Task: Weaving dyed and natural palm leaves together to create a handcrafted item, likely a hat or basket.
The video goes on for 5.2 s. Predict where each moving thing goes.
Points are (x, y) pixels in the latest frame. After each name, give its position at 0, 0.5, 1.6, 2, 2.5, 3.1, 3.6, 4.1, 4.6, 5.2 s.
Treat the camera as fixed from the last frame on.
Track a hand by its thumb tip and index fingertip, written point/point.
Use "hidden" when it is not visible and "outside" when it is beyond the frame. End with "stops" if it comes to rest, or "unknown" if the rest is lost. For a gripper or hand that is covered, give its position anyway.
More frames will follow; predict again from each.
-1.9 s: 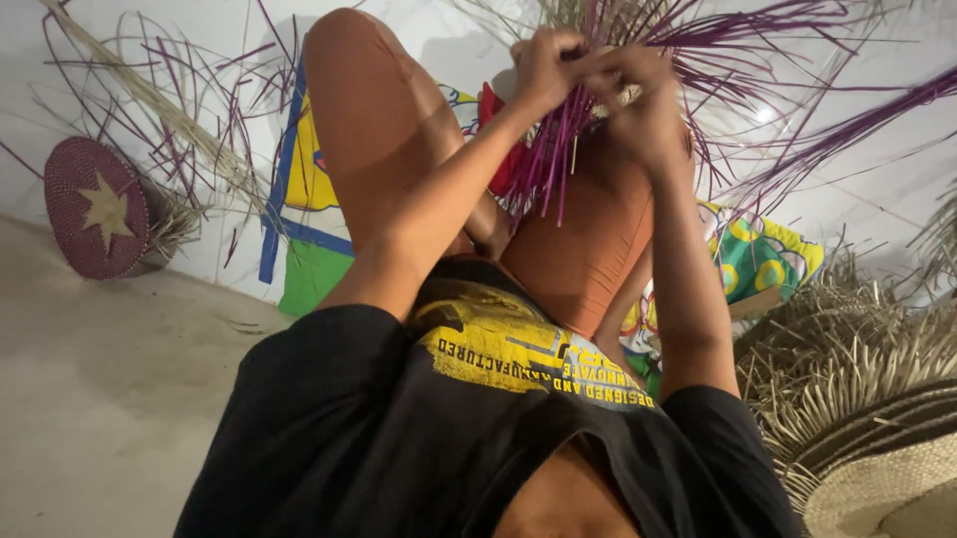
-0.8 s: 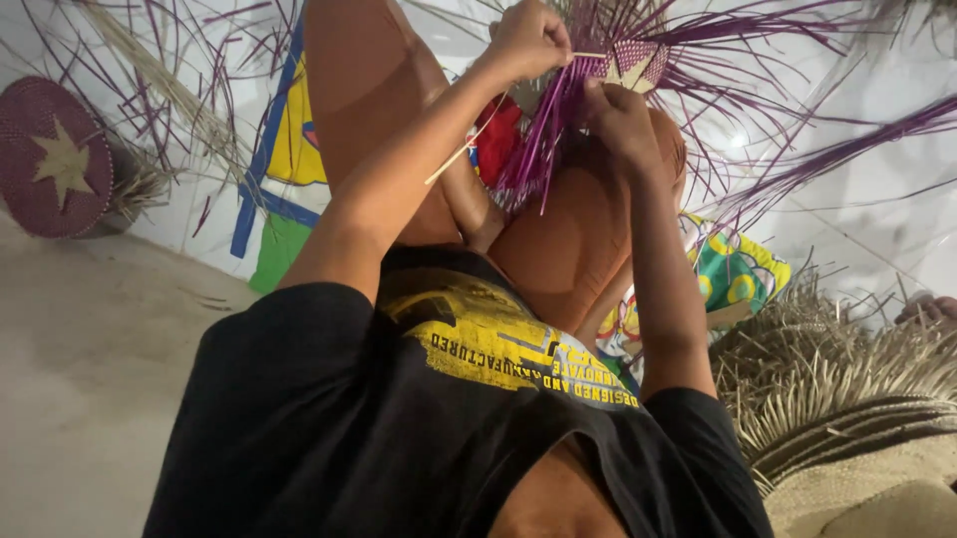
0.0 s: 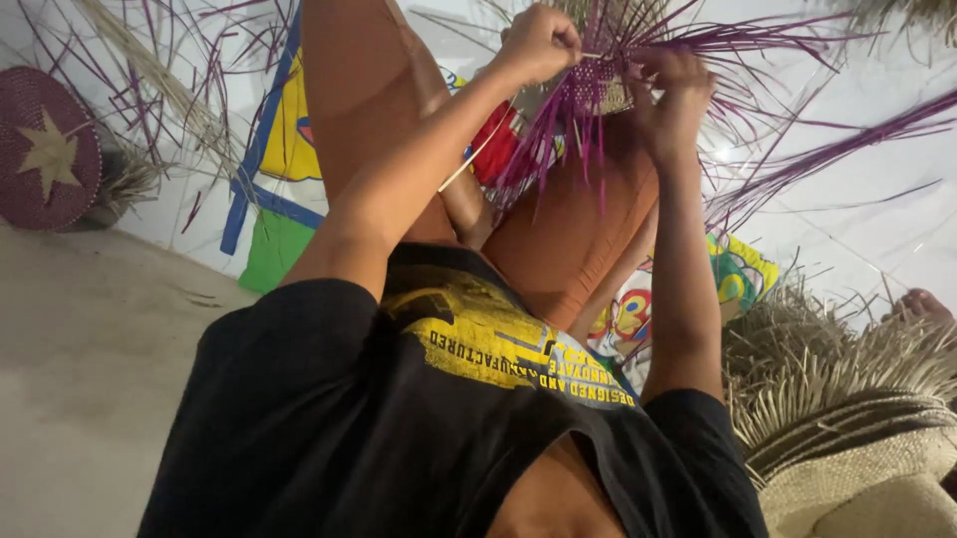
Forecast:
left hand: (576, 60)/(576, 60) (577, 56)/(582, 57) (585, 53)/(587, 55) (589, 57)/(591, 57) (594, 64)/(593, 59) (596, 64)/(596, 60) (599, 60)/(601, 57) (598, 64)/(602, 55) (599, 68)/(594, 65) (603, 67)/(599, 63)
right hand: (627, 79)/(629, 61) (585, 58)/(596, 42) (600, 55)/(608, 41) (600, 60)/(609, 54) (606, 56)/(622, 42) (610, 62)/(625, 52) (618, 69)/(620, 62) (605, 60)/(617, 50) (610, 50)/(620, 49) (622, 53)/(626, 54)

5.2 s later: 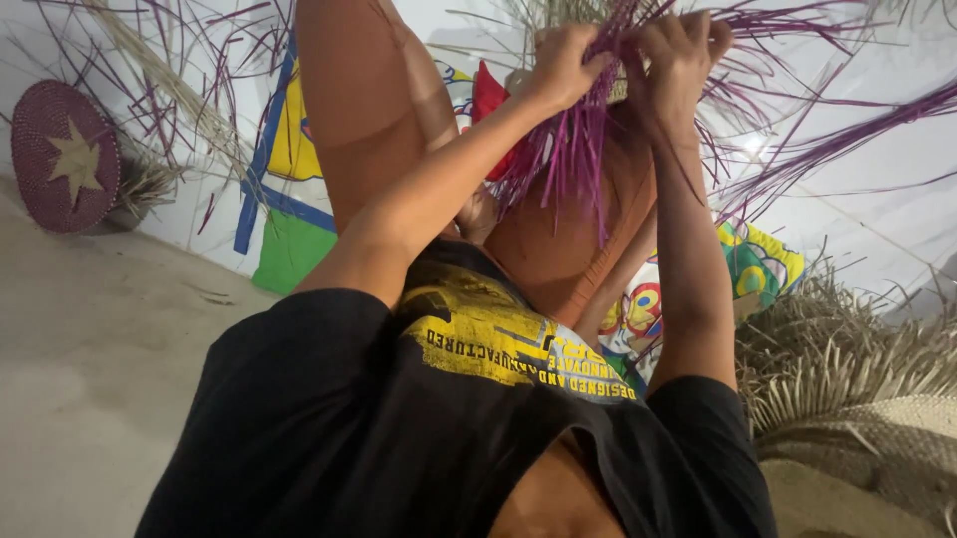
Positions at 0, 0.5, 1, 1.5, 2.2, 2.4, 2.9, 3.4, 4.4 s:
left hand: (604, 56)/(600, 53) (602, 45)/(596, 42) (604, 50)/(595, 40) (605, 45)/(593, 53) (589, 49)/(577, 42) (580, 43)/(572, 44) (576, 54)/(574, 57) (588, 56)/(591, 54) (591, 49)/(584, 44)
right hand: (620, 41)/(625, 42) (616, 51)/(627, 47) (611, 44)/(608, 36) (616, 59)/(612, 49) (620, 46)/(624, 48) (618, 59)/(614, 74) (621, 67)/(617, 55) (604, 55)/(609, 50) (599, 44)/(605, 36)

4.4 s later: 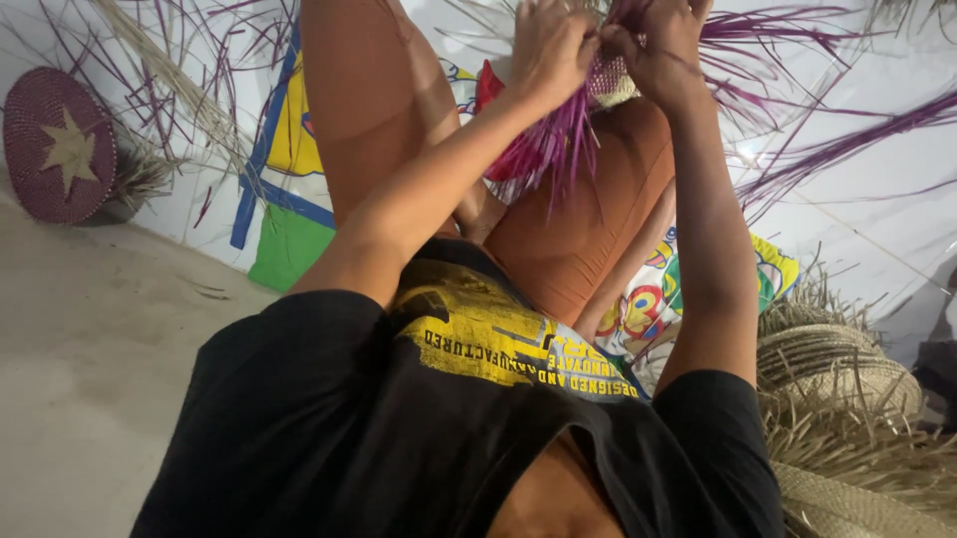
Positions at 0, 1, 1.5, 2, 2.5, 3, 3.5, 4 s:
left hand: (597, 39)/(590, 34) (594, 43)/(594, 42) (598, 47)/(597, 43) (598, 49)/(593, 44) (601, 51)/(593, 48) (599, 45)/(588, 42) (603, 38)/(584, 56) (601, 44)/(591, 53)
right hand: (606, 34)/(611, 26) (603, 50)/(611, 36) (609, 40)/(620, 35) (610, 39)/(624, 34) (611, 41)/(616, 40) (612, 54)/(620, 48) (615, 54)/(605, 55) (612, 34)/(628, 32)

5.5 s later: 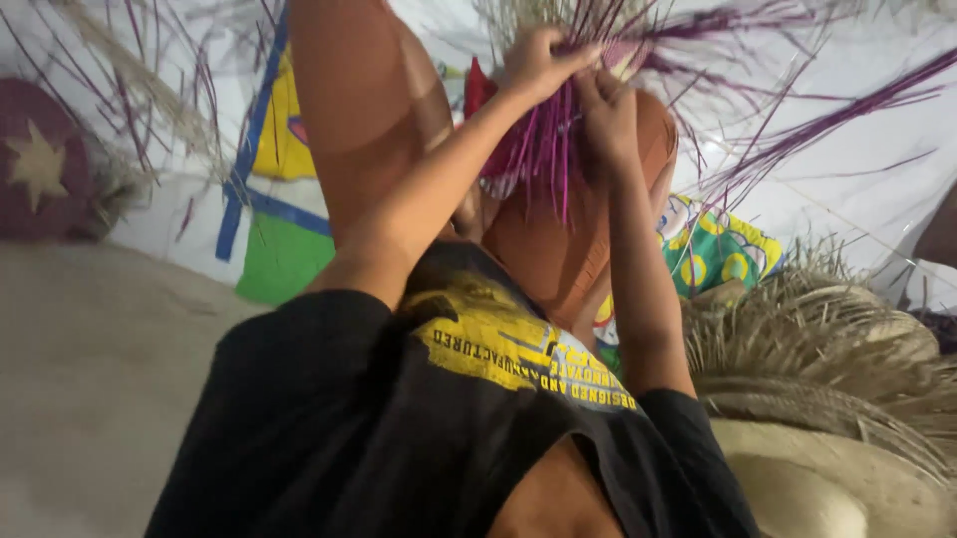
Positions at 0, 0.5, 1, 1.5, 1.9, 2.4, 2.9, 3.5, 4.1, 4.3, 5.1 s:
purple and natural palm-leaf weaving: (601, 63) (594, 83) (609, 75) (623, 77) (594, 78) (597, 77) (590, 77) (590, 81) stops
left hand: (598, 54)/(577, 57) (593, 65)/(571, 66) (600, 57)/(597, 43) (569, 53)/(578, 48) (572, 51)/(575, 43) (576, 44)/(572, 47) (578, 44)/(579, 44) (585, 36)/(575, 34) (584, 49)/(582, 55) stops
right hand: (584, 78)/(574, 93) (603, 69)/(605, 65) (620, 61)/(619, 49) (519, 92)/(515, 72) (630, 72)/(623, 53) (623, 22)/(644, 16) (587, 41)/(606, 43) (591, 40)/(601, 38) (590, 53)/(597, 47) (587, 59)/(590, 57) (592, 45)/(601, 41)

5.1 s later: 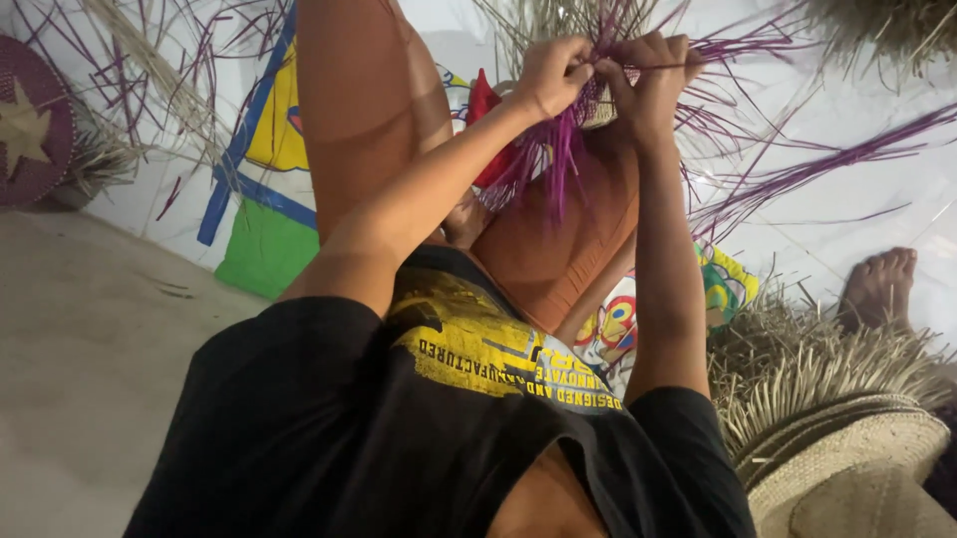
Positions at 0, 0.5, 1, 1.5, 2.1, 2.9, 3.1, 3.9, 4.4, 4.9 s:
left hand: (588, 70)/(588, 68) (593, 73)/(590, 71) (600, 77)/(587, 77) (590, 73)/(582, 74) (590, 79)/(582, 77) (592, 91)/(587, 84) (594, 84)/(590, 70) (587, 77)/(578, 64) (592, 79)/(584, 72) (595, 81)/(589, 74)
right hand: (595, 60)/(605, 56) (600, 56)/(615, 54) (605, 60)/(612, 67) (601, 85)/(605, 82) (599, 91)/(602, 87) (620, 95)/(617, 90) (612, 135)/(585, 127) (612, 64)/(610, 58) (607, 74)/(610, 64) (606, 80)/(605, 66)

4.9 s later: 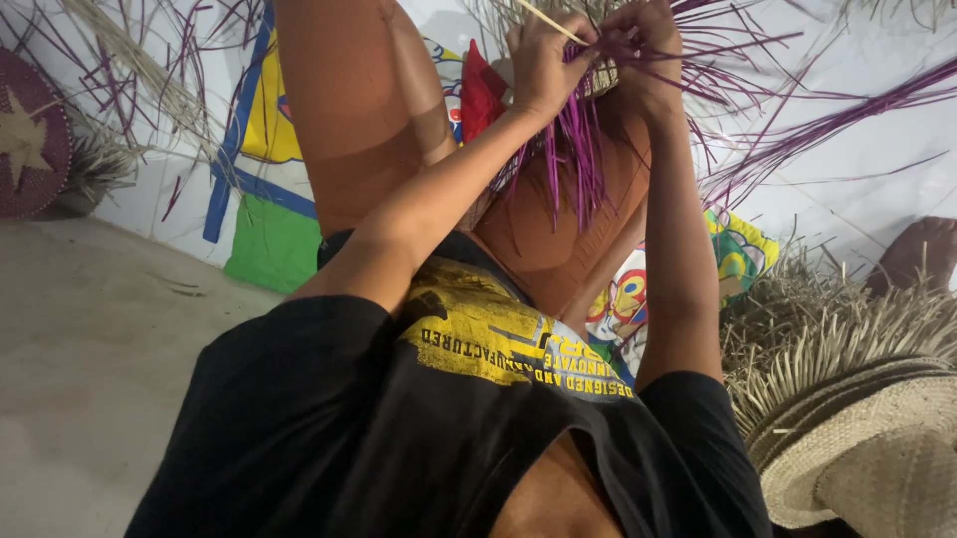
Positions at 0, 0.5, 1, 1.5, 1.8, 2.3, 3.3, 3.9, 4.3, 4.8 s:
purple and natural palm-leaf weaving: (598, 67) (602, 67) (606, 57) (627, 49) (617, 45) (602, 52) (595, 66) stops
left hand: (598, 50)/(592, 42) (608, 40)/(597, 32) (621, 35)/(619, 27) unknown
right hand: (610, 48)/(608, 32) (612, 45)/(615, 34) (602, 50)/(598, 41) (562, 78)/(562, 44) (621, 43)/(613, 62) (620, 45)/(612, 50) (603, 38)/(599, 31) (599, 23)/(607, 20) (606, 11)/(608, 11) (601, 20)/(605, 25)

